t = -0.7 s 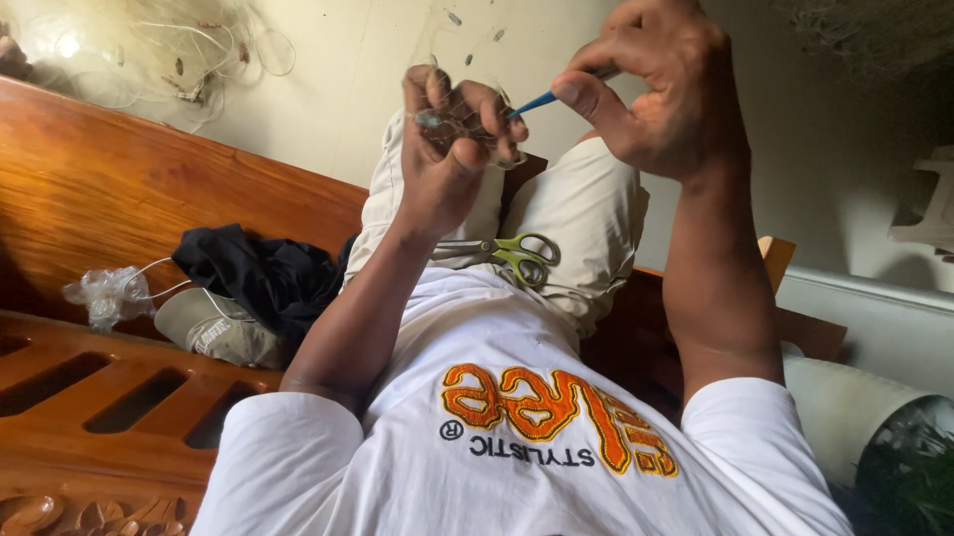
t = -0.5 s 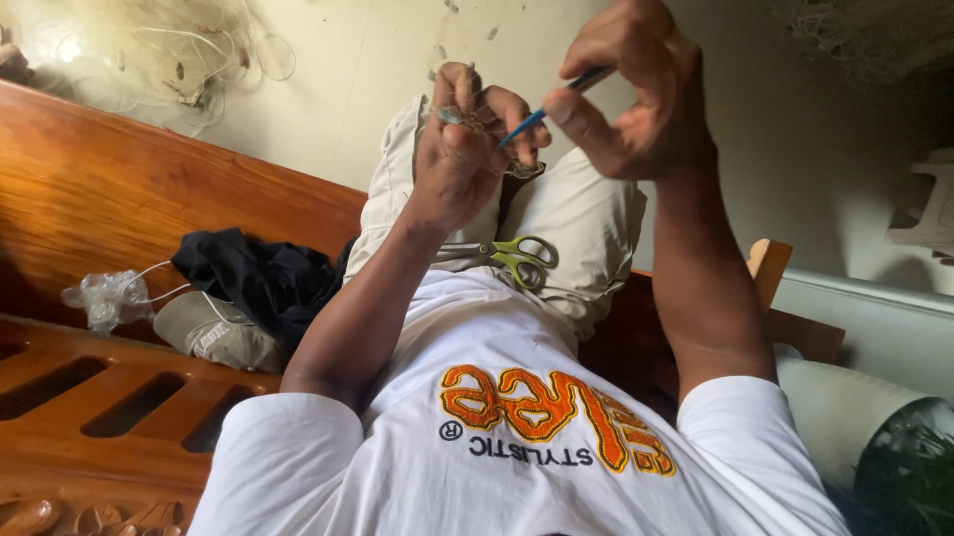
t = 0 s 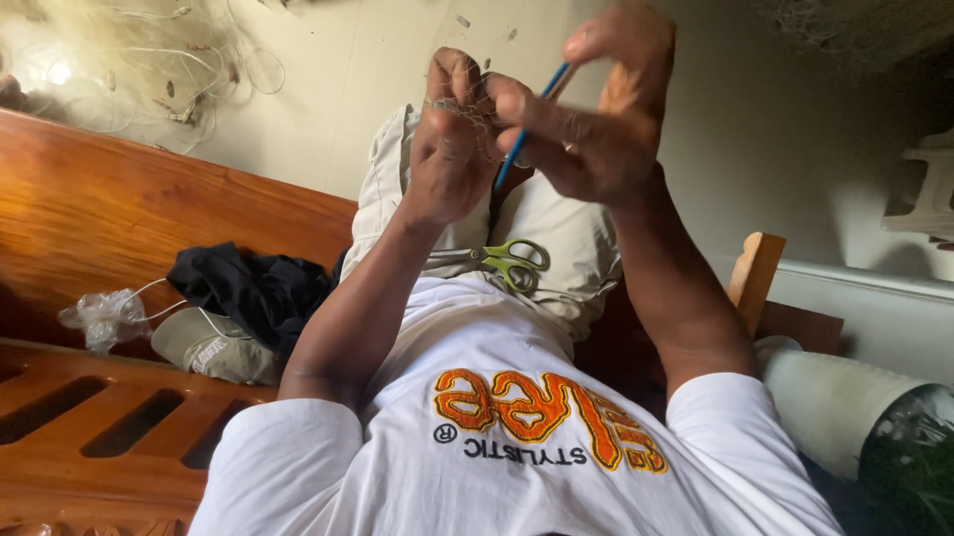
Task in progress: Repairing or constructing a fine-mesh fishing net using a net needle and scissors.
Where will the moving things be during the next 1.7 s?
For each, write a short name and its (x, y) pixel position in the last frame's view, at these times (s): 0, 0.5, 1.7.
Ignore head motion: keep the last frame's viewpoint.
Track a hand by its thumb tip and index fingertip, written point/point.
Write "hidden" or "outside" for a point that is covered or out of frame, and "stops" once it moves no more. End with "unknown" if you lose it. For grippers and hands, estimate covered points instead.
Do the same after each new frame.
blue net needle: (534, 119) (619, 97) (562, 135)
fine-mesh fishing net with small weights: (465, 104) (446, 105) (429, 89)
left hand: (442, 116)/(466, 102) (495, 116)/(445, 98) (408, 94)/(422, 88)
right hand: (510, 138)/(508, 111) (591, 116)/(596, 85) (575, 167)/(527, 123)

